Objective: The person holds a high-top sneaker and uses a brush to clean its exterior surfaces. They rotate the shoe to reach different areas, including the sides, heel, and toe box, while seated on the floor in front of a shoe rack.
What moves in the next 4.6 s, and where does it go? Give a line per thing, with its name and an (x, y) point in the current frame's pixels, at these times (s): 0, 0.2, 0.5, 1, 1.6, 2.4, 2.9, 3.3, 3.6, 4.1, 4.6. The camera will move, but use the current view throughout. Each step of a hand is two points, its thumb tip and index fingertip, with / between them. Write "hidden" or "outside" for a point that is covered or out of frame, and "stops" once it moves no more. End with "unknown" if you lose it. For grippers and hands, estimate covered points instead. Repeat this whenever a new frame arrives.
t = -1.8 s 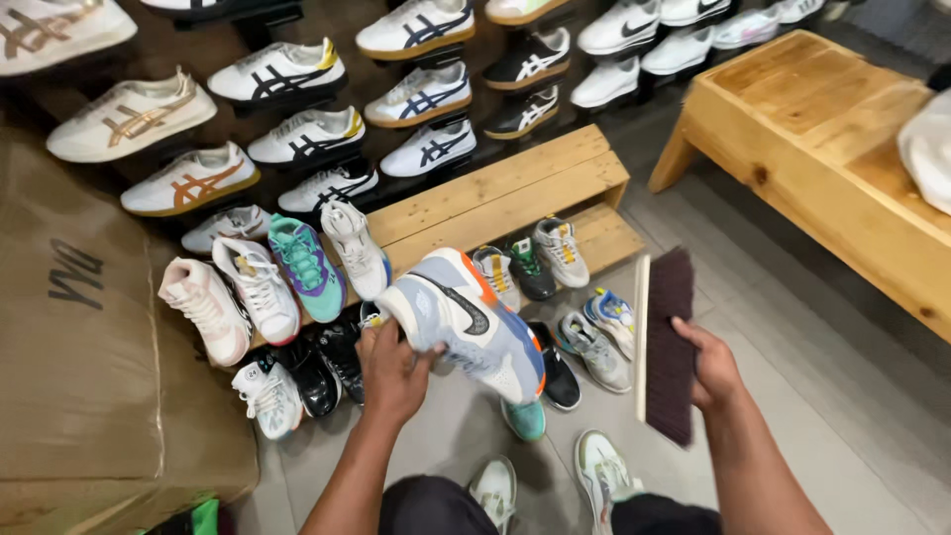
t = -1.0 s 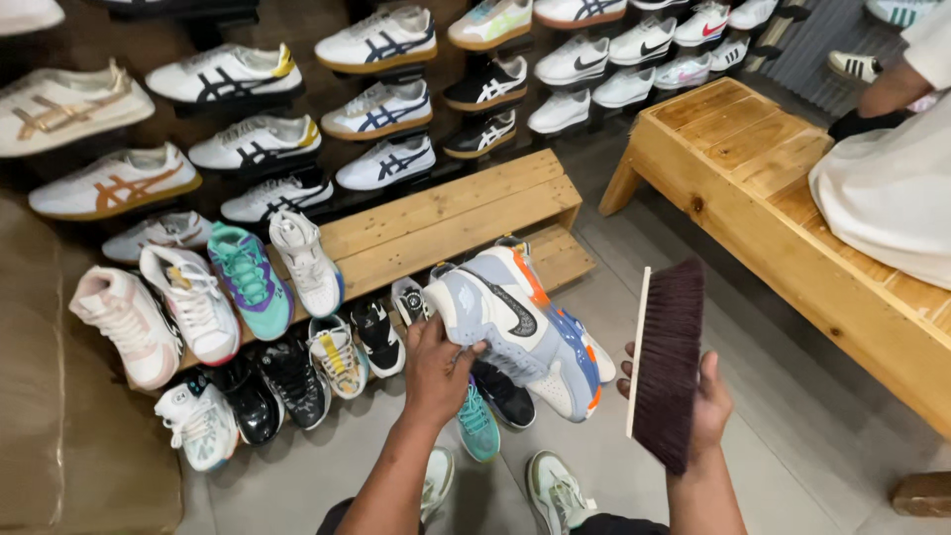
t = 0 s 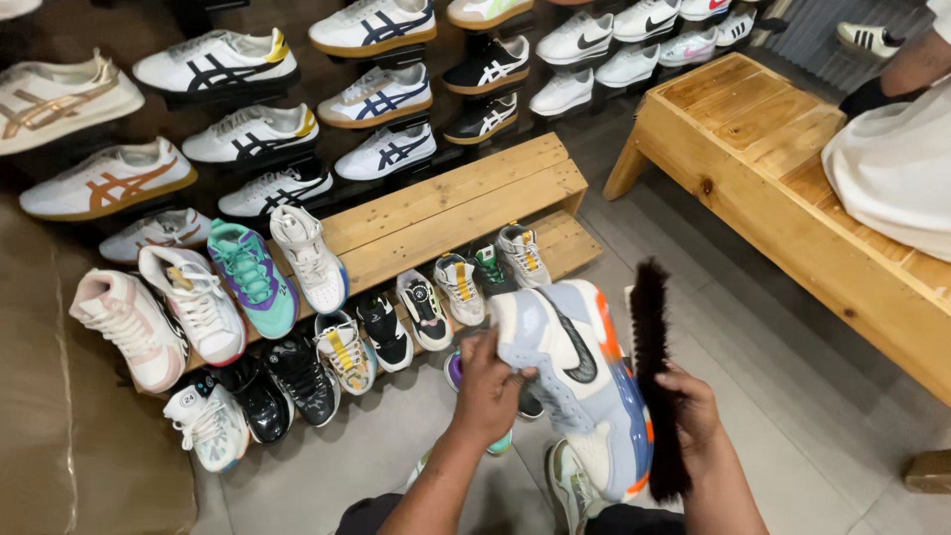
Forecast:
light blue and white high-top sneaker with orange sole: (580, 379) (542, 335) (528, 334) (529, 332) (522, 344) (529, 324) (523, 319) (524, 331) (525, 330) (524, 322) (522, 344)
dark-bristled brush with cream back: (654, 379) (697, 370) (630, 394) (600, 405) (585, 409) (577, 413) (614, 397) (591, 419) (585, 423) (567, 411) (551, 408)
left hand: (533, 372)/(536, 360) (490, 345)/(479, 357) (495, 343)/(485, 340) (520, 387)/(486, 372) (512, 375)/(481, 372) (506, 346)/(489, 360) (522, 372)/(498, 350) (523, 370)/(519, 363) (532, 390)/(507, 373) (519, 366)/(489, 310) (496, 350)/(495, 340)
right hand: (659, 388)/(634, 369) (696, 374)/(677, 352) (610, 419)/(613, 362) (593, 425)/(591, 390) (586, 434)/(584, 401) (589, 427)/(590, 406) (595, 418)/(608, 383) (586, 445)/(578, 406) (576, 444)/(576, 395) (570, 430)/(562, 400) (565, 432)/(560, 415)

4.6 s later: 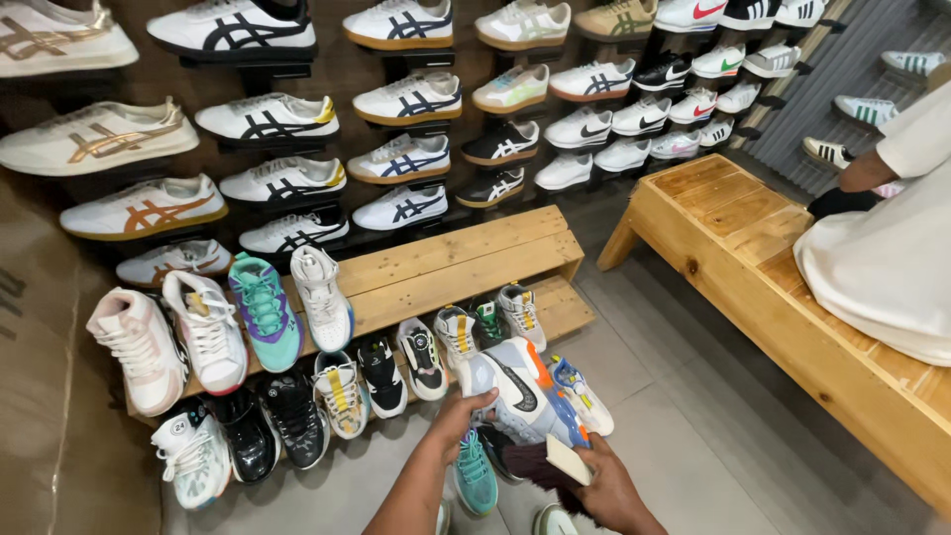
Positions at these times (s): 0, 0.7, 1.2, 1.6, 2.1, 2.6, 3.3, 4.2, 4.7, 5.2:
light blue and white high-top sneaker with orange sole: (523, 395) (531, 373) (519, 375) (522, 378) (516, 372) (535, 375) (543, 389) (543, 385) (540, 388) (550, 388)
dark-bristled brush with cream back: (547, 462) (539, 458) (534, 463) (536, 458) (558, 457) (581, 458) (577, 464) (566, 417) (606, 416) (526, 445)
left hand: (499, 399)/(497, 389) (530, 406)/(523, 388) (523, 403)/(500, 378) (502, 384)/(466, 363) (475, 387)/(478, 368) (505, 414)/(502, 375) (496, 411)/(513, 408) (498, 406)/(527, 394) (483, 401)/(515, 384) (501, 409)/(522, 404)
right hand: (559, 489)/(555, 470) (543, 483)/(545, 463) (549, 498)/(539, 476) (549, 494)/(540, 461) (566, 489)/(562, 457) (582, 489)/(581, 462) (604, 488)/(599, 470) (566, 467)/(578, 437) (596, 441)/(621, 418) (547, 500)/(549, 461)

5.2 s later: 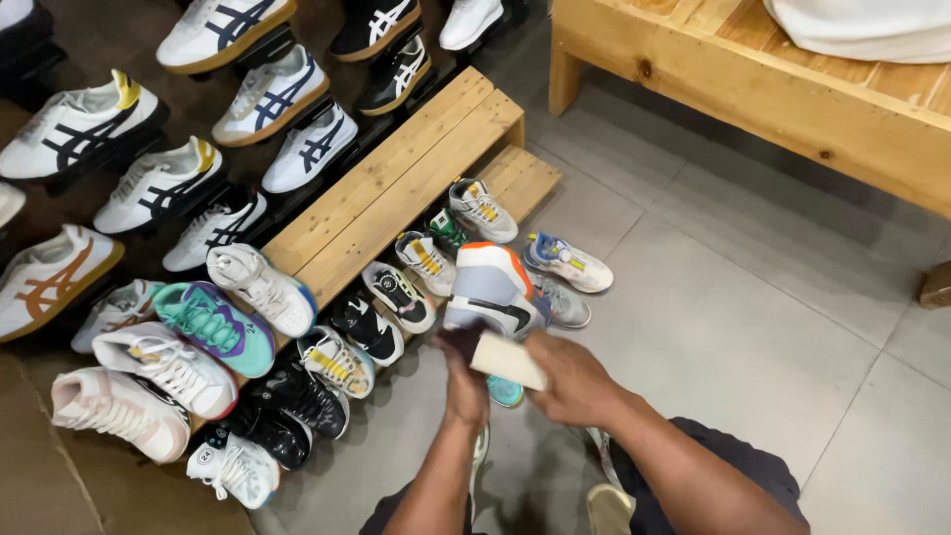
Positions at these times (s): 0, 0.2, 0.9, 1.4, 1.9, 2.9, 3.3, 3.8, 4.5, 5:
light blue and white high-top sneaker with orange sole: (492, 294) (492, 308) (482, 287) (474, 304) (464, 292) (463, 300) (469, 303) (462, 293) stops
dark-bristled brush with cream back: (493, 355) (557, 283) (495, 339) (577, 275) (486, 362) (494, 360) (552, 298) (500, 353) (550, 316) (525, 357)
left hand: (441, 343)/(474, 320) (449, 334)/(474, 325) (452, 335)/(466, 324) (461, 344)/(448, 333) (435, 346)/(461, 330) (417, 343)/(445, 318) (414, 342)/(448, 317) (414, 342)/(463, 323) (433, 326)/(453, 313) (428, 329)/(454, 314)
right hand: (531, 397)/(522, 361) (566, 332)/(579, 289) (528, 390)/(525, 352) (577, 314)/(594, 286) (521, 408)/(513, 357) (530, 390)/(524, 351) (552, 335)/(571, 295) (522, 397)/(515, 356) (558, 348)/(560, 323) (542, 392)/(532, 349)

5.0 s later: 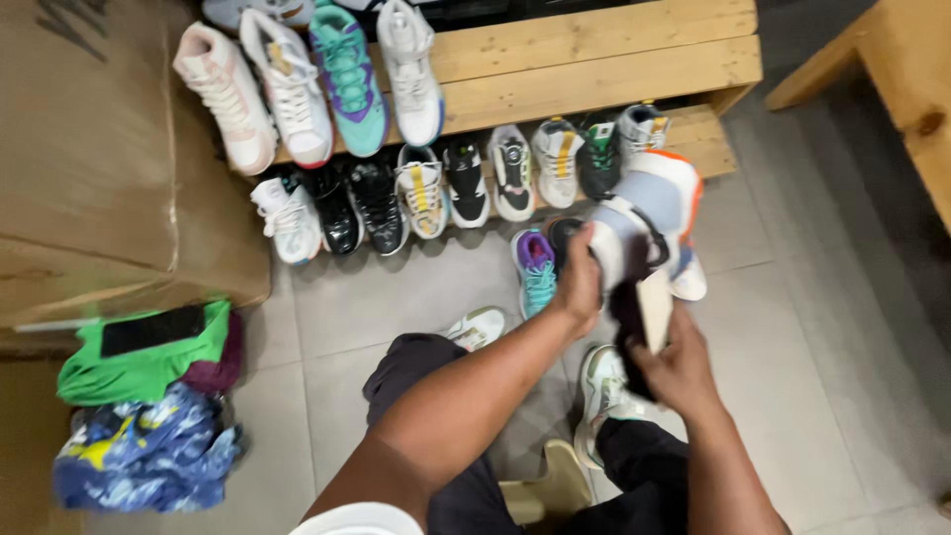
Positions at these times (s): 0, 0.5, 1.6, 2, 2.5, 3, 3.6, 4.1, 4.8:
light blue and white high-top sneaker with orange sole: (645, 217) (640, 215) (663, 240) (659, 224) (652, 228) (649, 227) (657, 235) (650, 225) (642, 208)
dark-bristled brush with cream back: (642, 312) (730, 295) (713, 294) (663, 306) (732, 294) (677, 298) (733, 297) (637, 314) (665, 320)
left hand: (598, 226)/(618, 229) (561, 218)/(603, 212) (650, 251)/(647, 256) (638, 241)/(640, 260) (623, 240)/(622, 254) (634, 271)/(634, 282) (622, 257)/(631, 278) (614, 242)/(626, 275) (630, 273)/(641, 267)
right hand: (634, 351)/(654, 310) (706, 319)/(747, 306) (688, 333)/(720, 314) (648, 353)/(670, 318) (707, 321)/(745, 295) (650, 351)/(674, 315) (705, 324)/(737, 309) (625, 365)/(641, 327) (662, 364)/(664, 323)

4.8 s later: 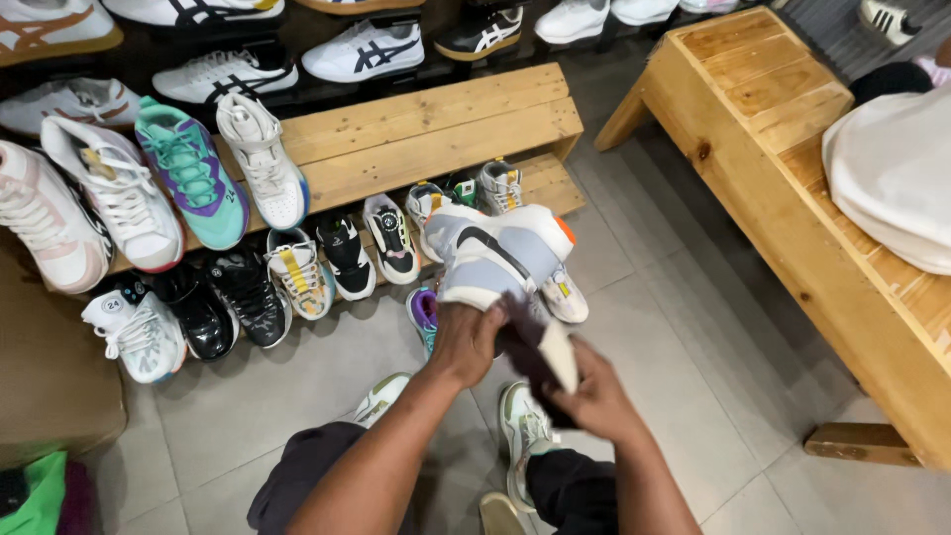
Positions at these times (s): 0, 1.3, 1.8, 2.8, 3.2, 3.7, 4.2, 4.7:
light blue and white high-top sneaker with orange sole: (495, 257) (490, 259) (484, 264) (482, 259) (492, 264) (512, 276) (500, 269) (510, 268)
dark-bristled brush with cream back: (541, 352) (533, 349) (600, 321) (583, 329) (599, 313) (499, 359) (585, 311) (510, 349)
left hand: (496, 318)/(508, 309) (508, 328)/(499, 281) (506, 329)/(504, 299) (511, 323)/(492, 299) (504, 321)/(500, 321) (454, 284)/(476, 287) (435, 281)/(467, 267) (441, 292)/(473, 281)
right hand: (547, 393)/(541, 355) (539, 391)/(534, 356) (586, 347)/(605, 320) (568, 355)/(582, 328) (586, 346)/(609, 328) (515, 404)/(518, 374) (576, 348)/(598, 326) (514, 391)/(524, 362)

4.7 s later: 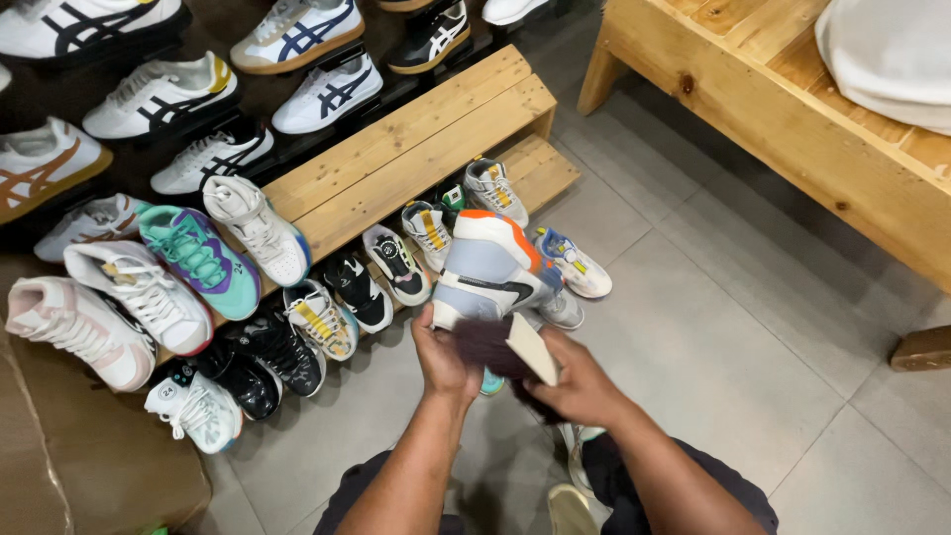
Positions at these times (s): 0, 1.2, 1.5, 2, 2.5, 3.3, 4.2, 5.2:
dark-bristled brush with cream back: (510, 351) (568, 327) (571, 324) (558, 322) (576, 318) (501, 321) (579, 299) (607, 302)
left hand: (428, 313)/(461, 293) (439, 331)/(459, 290) (437, 335)/(452, 296) (434, 333)/(457, 299) (432, 336)/(455, 293) (433, 308)/(470, 286) (423, 309)/(455, 282) (450, 316)/(490, 291)
right hand: (524, 391)/(525, 361) (556, 337)/(574, 309) (558, 329)/(583, 306) (555, 342)/(571, 287) (568, 330)/(585, 302) (519, 387)/(521, 346) (572, 330)/(595, 302) (592, 330)/(612, 282)

